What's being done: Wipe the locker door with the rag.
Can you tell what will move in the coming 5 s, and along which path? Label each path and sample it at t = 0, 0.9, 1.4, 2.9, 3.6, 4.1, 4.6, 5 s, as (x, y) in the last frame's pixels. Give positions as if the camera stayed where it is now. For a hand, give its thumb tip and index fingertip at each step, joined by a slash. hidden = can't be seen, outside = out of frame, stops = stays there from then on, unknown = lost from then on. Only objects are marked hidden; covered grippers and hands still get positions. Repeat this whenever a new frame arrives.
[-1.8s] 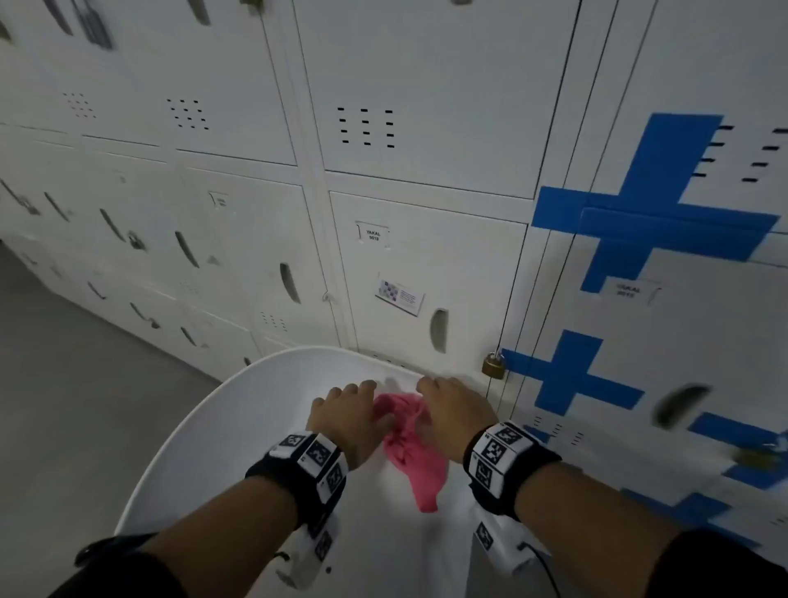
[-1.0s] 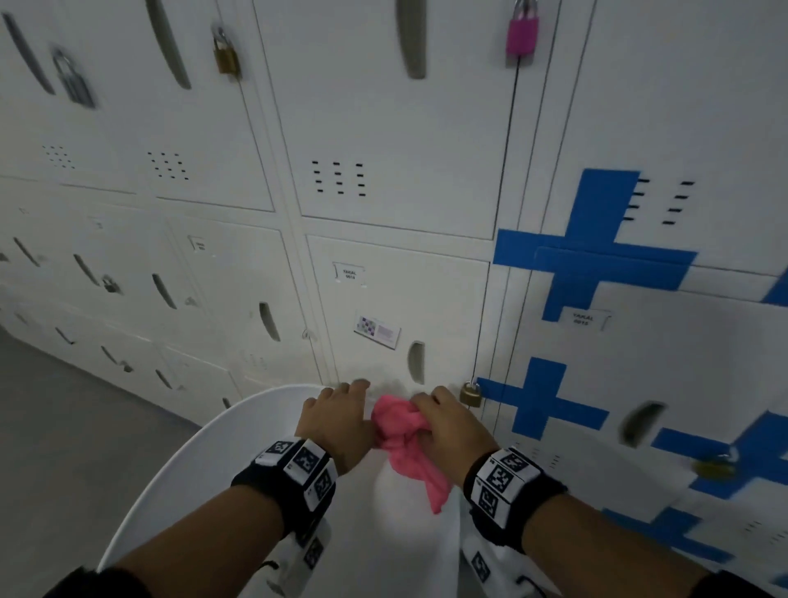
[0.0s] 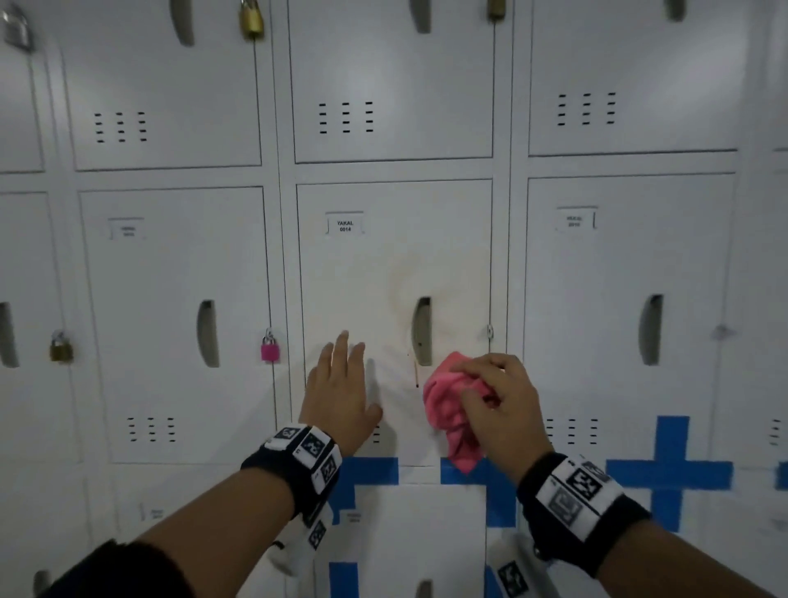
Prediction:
pink rag: (454, 407) (464, 312) (472, 350) (439, 278) (412, 280) (403, 339) (393, 341) (442, 271)
left hand: (377, 401)/(358, 340) (389, 408)/(346, 309) (389, 408)/(333, 313) (387, 406)/(337, 314) (384, 408)/(339, 314) (383, 415)/(338, 315) (376, 420)/(339, 314) (378, 421)/(339, 316)
right hand: (463, 386)/(450, 375) (440, 330)/(451, 294) (454, 374)/(447, 346) (416, 303)/(404, 272) (391, 313)/(376, 284) (398, 381)/(380, 383) (388, 384)/(368, 381) (420, 306)/(403, 291)

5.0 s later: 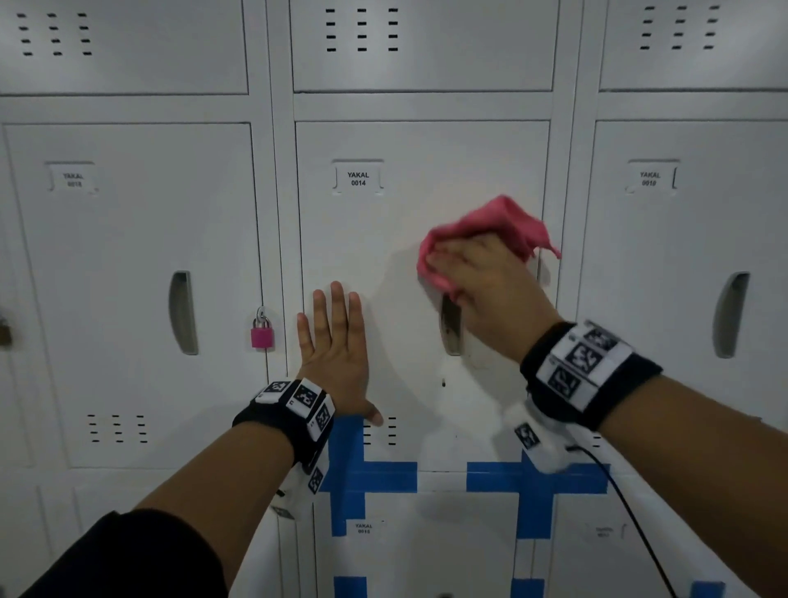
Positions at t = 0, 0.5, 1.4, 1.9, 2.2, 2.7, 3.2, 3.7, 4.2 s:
pink rag: (485, 237) (466, 328) (512, 345) (520, 356) (477, 387) (492, 306) (474, 335) (479, 315) (516, 348)
left hand: (395, 421)/(348, 293) (390, 414)/(346, 293) (378, 409)/(351, 297) (379, 367)/(382, 276) (384, 372)/(381, 276) (386, 361)/(381, 274) (388, 361)/(380, 275) (389, 358)/(379, 274) (385, 355)/(379, 274)
right hand: (454, 281)/(432, 262) (454, 379)/(424, 363) (471, 382)/(464, 339) (495, 360)/(502, 326) (447, 397)/(442, 362) (472, 314)/(473, 279) (438, 344)/(445, 355) (457, 314)/(459, 303) (444, 338)/(445, 344)

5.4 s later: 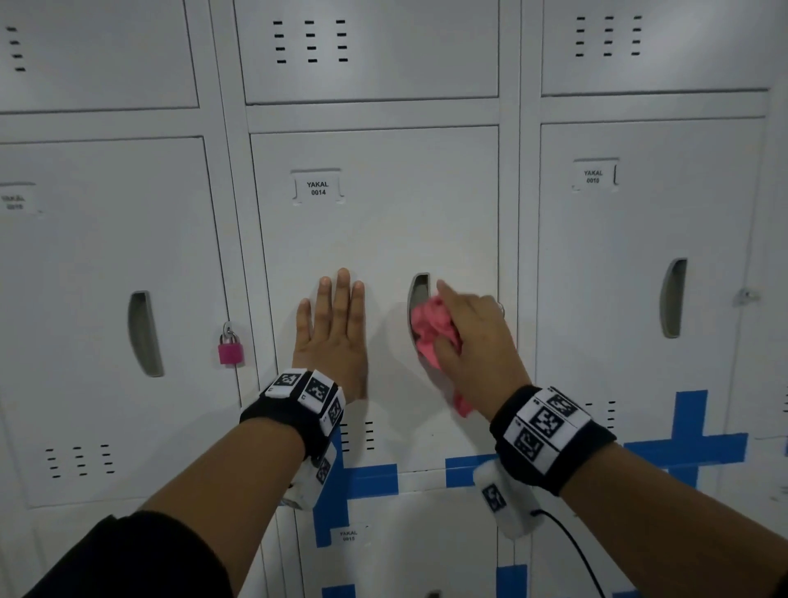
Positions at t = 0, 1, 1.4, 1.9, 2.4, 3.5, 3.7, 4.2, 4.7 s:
pink rag: (438, 335) (436, 305) (468, 313) (420, 358) (407, 348) (477, 328) (449, 363) (419, 280) (448, 372)
left hand: (369, 370)/(349, 282) (362, 372)/(348, 284) (365, 377)/(350, 284) (360, 359)/(349, 282) (369, 367)/(348, 283) (366, 376)/(350, 285) (365, 364)/(351, 285) (366, 381)/(351, 286) (361, 391)/(351, 286)
right hand: (438, 330)/(439, 287) (433, 327)/(431, 307) (409, 343)/(414, 342) (427, 356)/(426, 345) (402, 366)/(415, 342) (415, 355)/(421, 351) (414, 370)/(422, 359) (426, 289)/(417, 256) (451, 415)/(419, 412)

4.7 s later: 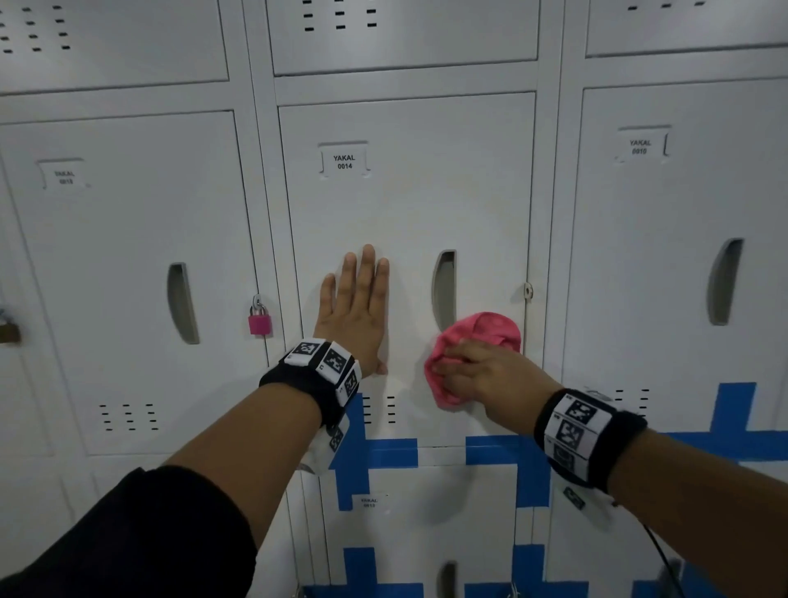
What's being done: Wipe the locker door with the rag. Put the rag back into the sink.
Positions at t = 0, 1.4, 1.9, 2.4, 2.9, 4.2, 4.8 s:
pink rag: (472, 351) (494, 250) (493, 349) (454, 266) (489, 235) (319, 494) outside
left hand: (384, 366)/(376, 262) (386, 342)/(388, 289) (384, 340)/(391, 279) (380, 352)/(387, 321) (359, 394)/(362, 353) (256, 504)/(266, 447) outside
right hand: (473, 393)/(440, 389) (469, 278)/(464, 244) (477, 386)/(455, 358) (428, 302)/(405, 274) (483, 266)/(465, 240) (323, 486)/(312, 472) outside

